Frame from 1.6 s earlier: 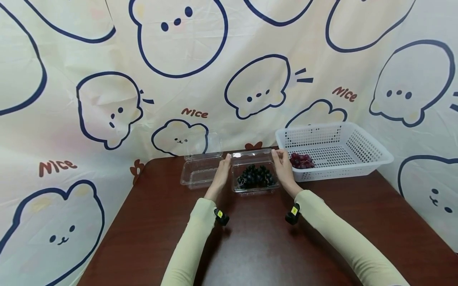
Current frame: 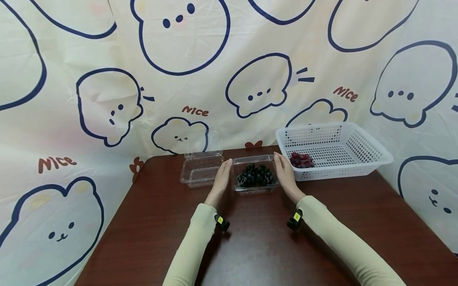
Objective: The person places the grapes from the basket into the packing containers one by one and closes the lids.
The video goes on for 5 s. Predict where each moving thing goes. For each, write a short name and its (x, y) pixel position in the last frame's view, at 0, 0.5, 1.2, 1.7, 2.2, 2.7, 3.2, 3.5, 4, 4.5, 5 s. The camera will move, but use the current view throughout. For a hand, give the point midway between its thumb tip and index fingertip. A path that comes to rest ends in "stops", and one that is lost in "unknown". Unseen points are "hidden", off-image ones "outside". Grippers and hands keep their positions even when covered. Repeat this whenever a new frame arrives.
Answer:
left hand: (226, 160) (226, 162) (227, 164) (227, 166) (228, 168) (228, 169) (227, 171) (226, 173) (227, 177) stops
right hand: (270, 153) (271, 156) (272, 160) (272, 162) (272, 165) (273, 166) (274, 168) (275, 169) (275, 174) stops

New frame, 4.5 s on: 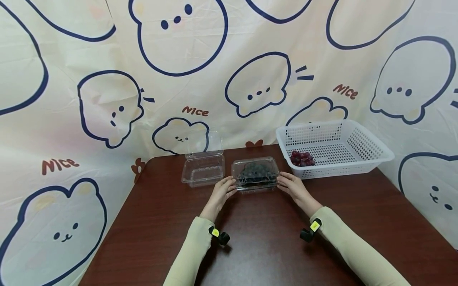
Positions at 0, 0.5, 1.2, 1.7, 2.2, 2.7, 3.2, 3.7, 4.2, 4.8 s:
left hand: (228, 178) (228, 178) (228, 179) (229, 179) (228, 179) (229, 179) (228, 179) (229, 181) (230, 183) (234, 187)
right hand: (275, 175) (275, 174) (275, 175) (275, 175) (274, 175) (274, 176) (274, 176) (274, 178) (272, 182) (270, 185)

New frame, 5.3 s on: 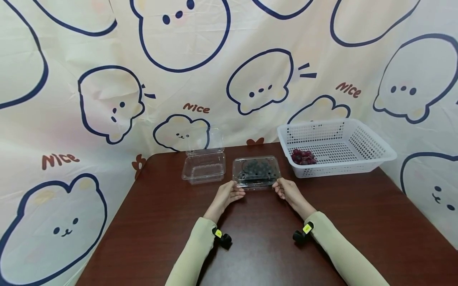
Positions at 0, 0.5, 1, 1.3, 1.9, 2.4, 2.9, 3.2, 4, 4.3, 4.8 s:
left hand: (234, 184) (233, 185) (234, 184) (234, 184) (231, 180) (231, 175) (242, 178) stops
right hand: (271, 183) (271, 183) (271, 183) (272, 182) (277, 174) (274, 172) (261, 178) (262, 179) unknown

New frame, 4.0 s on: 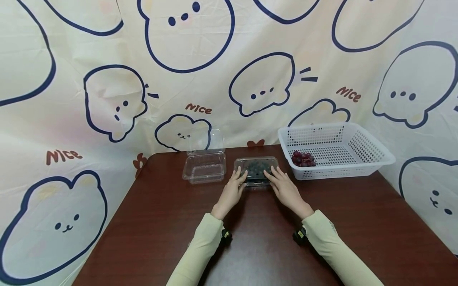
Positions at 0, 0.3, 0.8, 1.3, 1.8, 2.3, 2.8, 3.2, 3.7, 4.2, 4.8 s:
clear plastic clamshell container with dark grapes: (256, 171) (257, 170) (257, 170) (257, 169) (257, 168) (257, 167) (257, 165) stops

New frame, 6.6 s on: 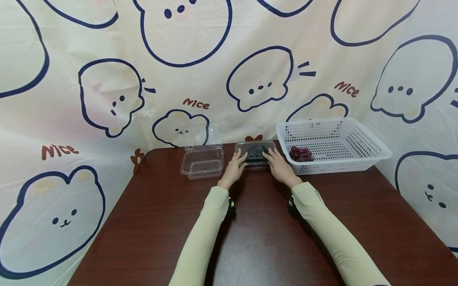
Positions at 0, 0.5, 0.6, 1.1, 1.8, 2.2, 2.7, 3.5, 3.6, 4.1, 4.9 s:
right hand: (261, 158) (261, 157) (261, 157) (262, 156) (261, 156) (260, 156) (258, 154) (255, 152) (256, 151) (262, 147) (276, 146)

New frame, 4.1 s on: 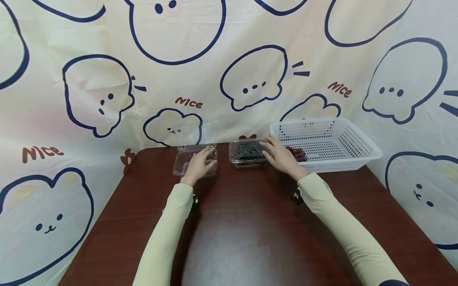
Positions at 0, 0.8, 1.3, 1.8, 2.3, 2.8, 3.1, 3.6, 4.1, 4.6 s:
left hand: (211, 155) (203, 157) (195, 158) (188, 159) (184, 159) stops
right hand: (256, 147) (270, 146) (275, 147) (280, 146) (284, 149) stops

